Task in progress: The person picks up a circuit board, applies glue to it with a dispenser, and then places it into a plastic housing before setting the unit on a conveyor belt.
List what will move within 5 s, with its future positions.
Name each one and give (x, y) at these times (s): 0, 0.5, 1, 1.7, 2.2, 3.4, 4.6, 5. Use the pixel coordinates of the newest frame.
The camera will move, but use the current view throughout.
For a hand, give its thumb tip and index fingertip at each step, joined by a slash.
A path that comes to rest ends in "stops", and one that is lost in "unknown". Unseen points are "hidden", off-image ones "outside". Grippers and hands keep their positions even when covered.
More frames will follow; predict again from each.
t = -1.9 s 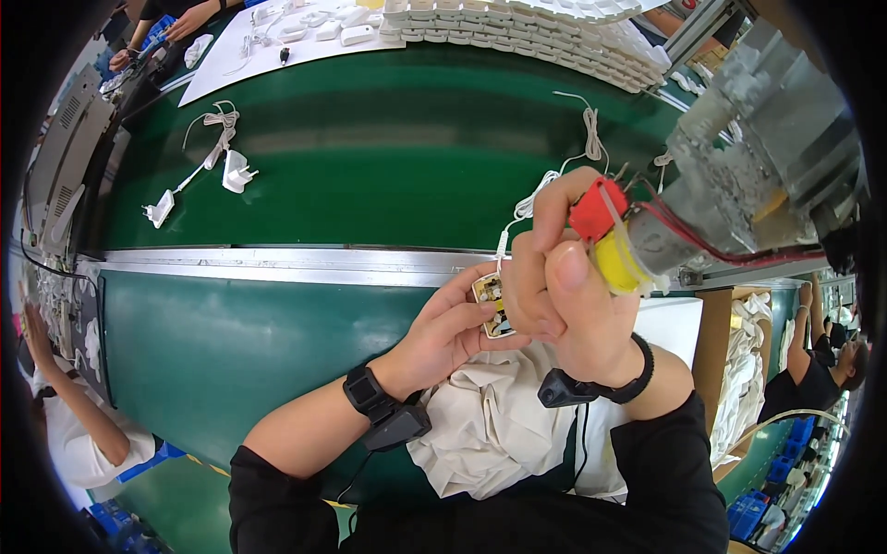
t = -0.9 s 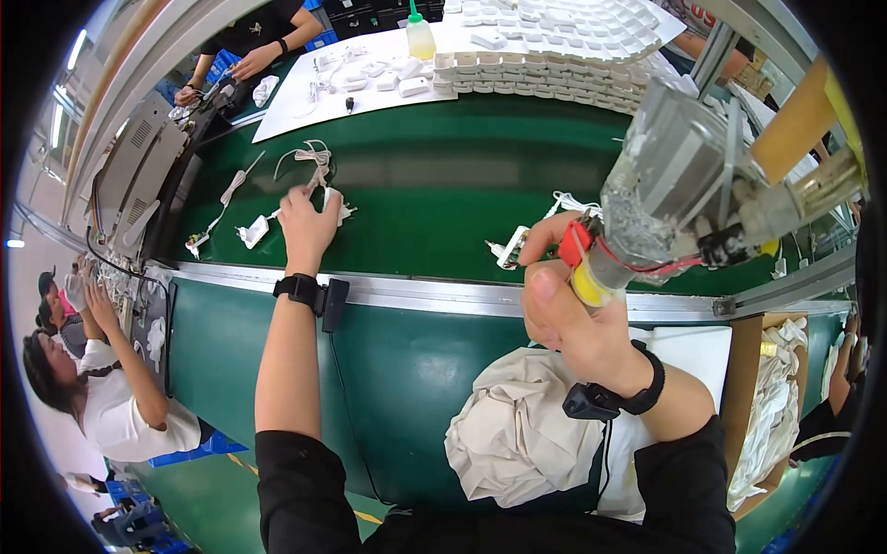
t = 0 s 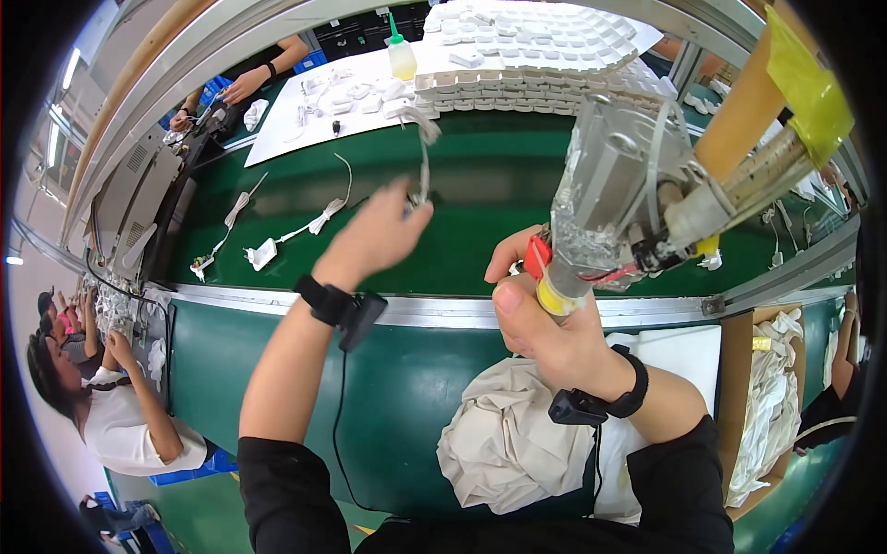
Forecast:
glue dispenser with red switch: (591, 247) (611, 226) (596, 244) (598, 268) (584, 273) (528, 274) (558, 271) (539, 272)
open white power adapter with cord: (413, 208) (504, 328) (504, 342) (493, 332) (482, 329) (437, 319) (439, 271) (439, 271)
open white power adapter with cord: (262, 253) (262, 253) (262, 253) (262, 253) (262, 253) (262, 253) (439, 356) (451, 377)
left hand: (423, 202)/(407, 175) (504, 322)/(513, 309) (518, 356)/(529, 323) (506, 341)/(515, 314) (496, 336)/(508, 308) (463, 324)/(486, 291) (453, 343)/(473, 322) (476, 381)/(496, 345)

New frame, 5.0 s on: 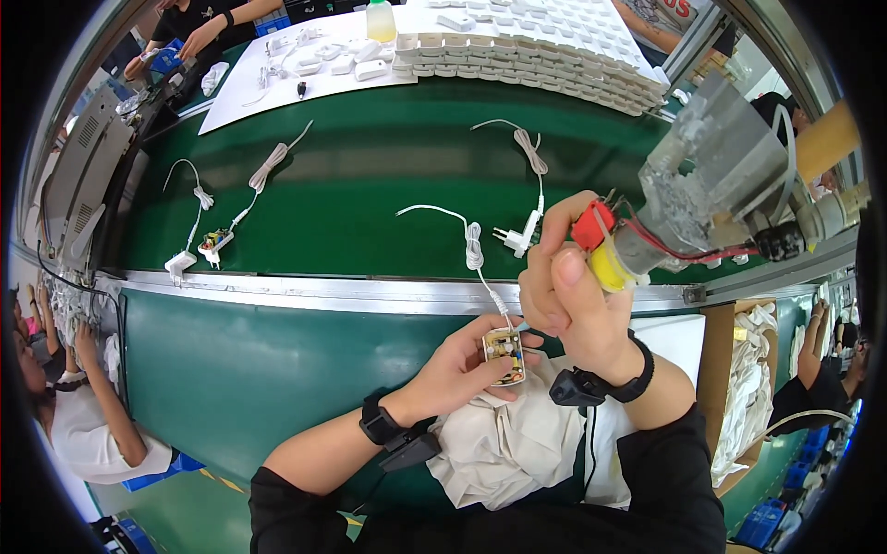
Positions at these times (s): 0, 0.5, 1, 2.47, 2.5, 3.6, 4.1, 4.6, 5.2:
glue dispenser with red switch: (647, 235) (641, 237) (621, 253) (613, 243) (626, 244) (684, 245) (651, 241) (647, 242) (638, 242)
open white power adapter with cord: (503, 356) (499, 356) (471, 330) (456, 298) (462, 287) (533, 234) stops
open white power adapter with cord: (213, 245) (213, 245) (213, 245) (213, 245) (213, 245) (454, 336) (505, 357) (507, 352) (482, 322)
left hand: (511, 361)/(524, 322) (508, 364)/(524, 323) (474, 333)/(491, 298) (468, 301)/(489, 267) (472, 291)/(491, 257) (466, 324)/(468, 299) (513, 363)/(524, 326) (513, 362)/(525, 323) (486, 330)/(497, 291)
right hand: (564, 256)/(551, 239) (561, 253)/(549, 240) (528, 280)/(522, 257) (504, 284)/(487, 246) (513, 285)/(491, 245) (589, 278)/(553, 251) (572, 256)/(555, 245) (578, 260)/(558, 242) (561, 267)/(545, 252)

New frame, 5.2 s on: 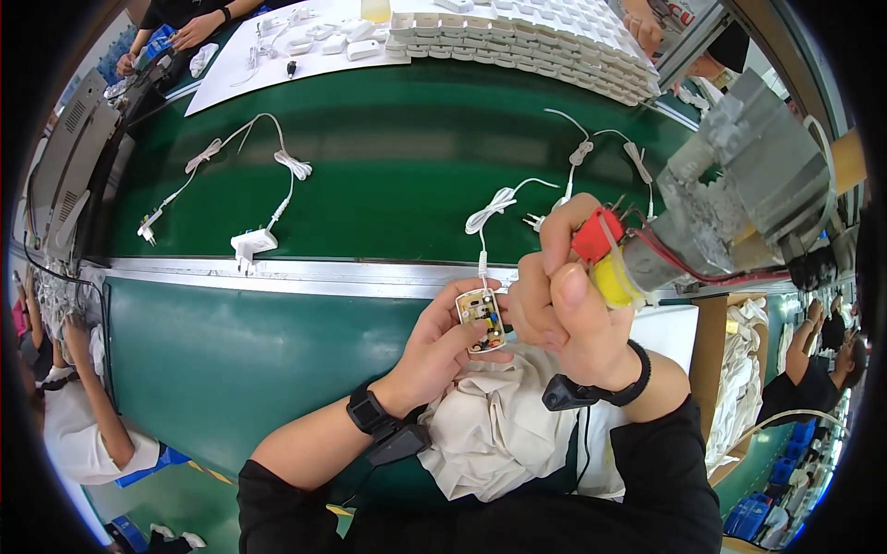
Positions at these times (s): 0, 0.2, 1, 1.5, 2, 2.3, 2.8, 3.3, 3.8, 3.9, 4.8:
glue dispenser with red switch: (657, 249) (651, 253) (606, 254) (650, 261) (720, 271) (731, 280) (736, 273) (741, 228) (687, 240) (683, 239) (679, 263)
open white power adapter with cord: (480, 320) (476, 321) (454, 323) (466, 308) (554, 240) (554, 240) hidden hidden hidden hidden hidden
open white power adapter with cord: (254, 244) (254, 244) (254, 244) (254, 244) (254, 244) (289, 264) (376, 133) (529, 377) (505, 358) (506, 358) (479, 326)
left hand: (483, 325)/(495, 284) (480, 326)/(493, 286) (450, 310)/(489, 292) (465, 305)/(493, 273) (444, 231)/(428, 174) (300, 270)/(290, 235) (383, 155)/(348, 142) (523, 347)/(524, 323) (514, 357)/(525, 316) (516, 358)/(528, 317) (481, 320)/(495, 282)
right hand: (574, 274)/(553, 251) (568, 282)/(547, 251) (503, 283)/(503, 254) (530, 297)/(505, 248) (616, 315)/(557, 254) (653, 341)/(591, 276) (679, 333)/(615, 267) (660, 244)/(610, 212) (593, 261)/(570, 227) (591, 263)/(569, 229) (568, 252)/(539, 224)

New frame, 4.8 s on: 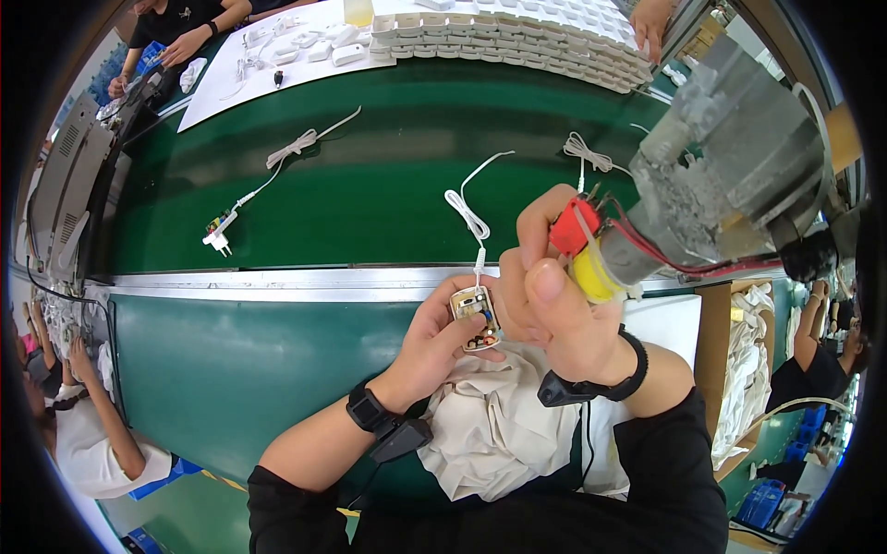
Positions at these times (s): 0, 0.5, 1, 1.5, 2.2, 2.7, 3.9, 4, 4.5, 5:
glue dispenser with red switch: (638, 245) (618, 247) (620, 244) (653, 243) (650, 225) (654, 213) (647, 237) (646, 237) (632, 256) (651, 243)
open white power adapter with cord: (475, 319) (471, 314) (474, 315) (484, 204) (524, 226) (524, 226) hidden hidden hidden hidden
open white power adapter with cord: (219, 231) (219, 231) (219, 231) (219, 231) (381, 246) (513, 347) (483, 320) (483, 320) (494, 324) (504, 324)
left hand: (479, 316)/(490, 281) (470, 310)/(489, 275) (475, 312)/(498, 275) (494, 221)/(477, 173) (366, 222)/(374, 213) (511, 341)/(518, 307) (485, 320)/(494, 281) (484, 320)/(495, 282) (483, 310)/(506, 284) (485, 311)/(510, 279)
right hand: (532, 243)/(515, 223) (502, 239)/(489, 218) (498, 231)/(485, 213) (548, 287)/(519, 244) (564, 254)/(541, 229) (570, 228)/(545, 209) (565, 269)/(544, 247) (564, 266)/(543, 245) (542, 276)/(520, 249) (561, 271)/(527, 238)

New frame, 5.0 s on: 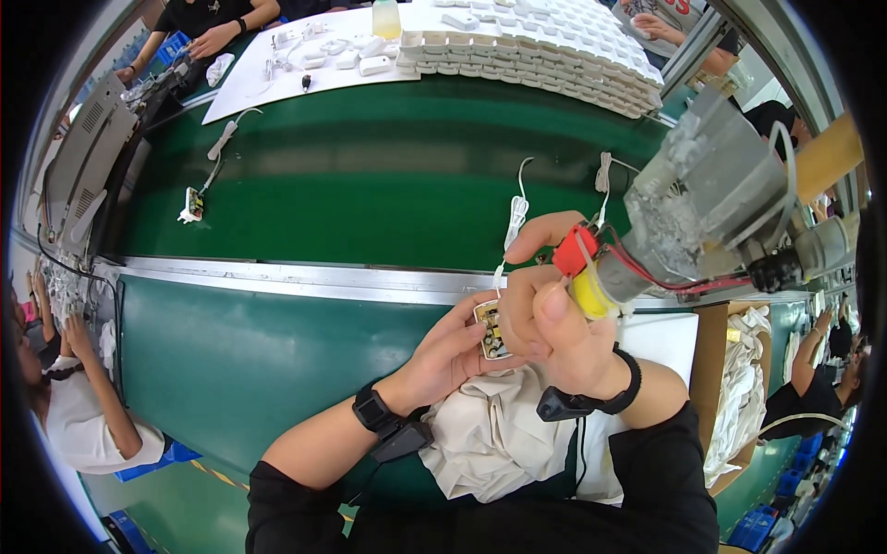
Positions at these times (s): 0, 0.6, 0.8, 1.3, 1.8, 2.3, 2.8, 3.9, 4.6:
glue dispenser with red switch: (633, 265) (636, 260) (634, 260) (600, 263) (631, 227) (633, 229) (635, 231) (625, 261) (624, 258)
open white power adapter with cord: (493, 330) (487, 225) (513, 218) (513, 218) (513, 218) (513, 218) hidden hidden hidden
open white power adapter with cord: (193, 205) (193, 205) (193, 205) (246, 187) (480, 330) (495, 339) (495, 341) (487, 321) (500, 319)
left hand: (484, 321)/(510, 293) (490, 236)/(471, 188) (342, 179)/(319, 152) (255, 187)/(247, 183) (471, 314)/(480, 294) (502, 353)/(511, 313) (500, 350)/(510, 311) (482, 327)/(498, 290) (483, 320)/(503, 286)
right hand: (546, 285)/(523, 254) (547, 291)/(524, 257) (552, 285)/(528, 255) (510, 292)/(494, 266) (554, 245)/(527, 225) unknown

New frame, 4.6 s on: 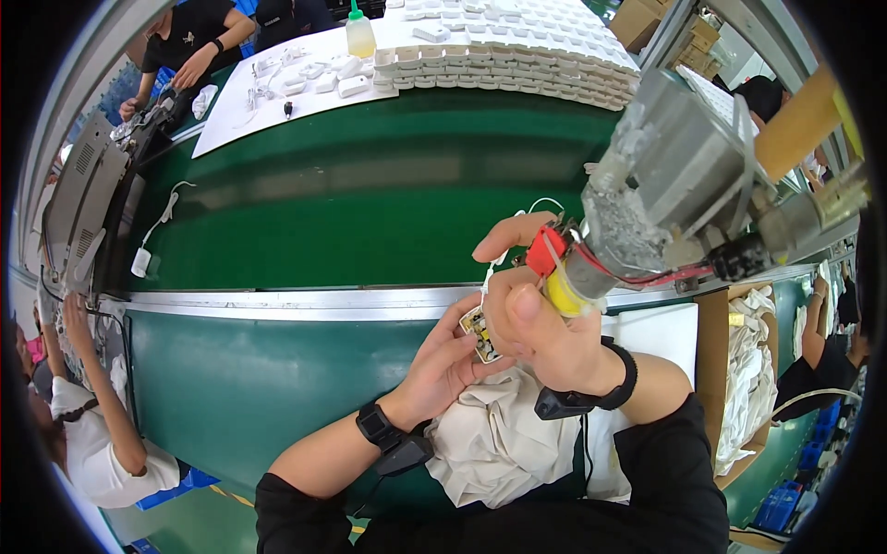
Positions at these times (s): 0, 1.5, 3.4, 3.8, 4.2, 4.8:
open white power adapter with cord: (482, 334) (501, 228) hidden hidden hidden hidden
open white power adapter with cord: (141, 262) (141, 262) (141, 262) (141, 262) (141, 262) (187, 250)
left hand: (476, 332)/(495, 296) (414, 298)/(427, 299) unknown
right hand: (523, 295)/(494, 254) (501, 297)/(482, 275) (497, 301)/(476, 282) unknown

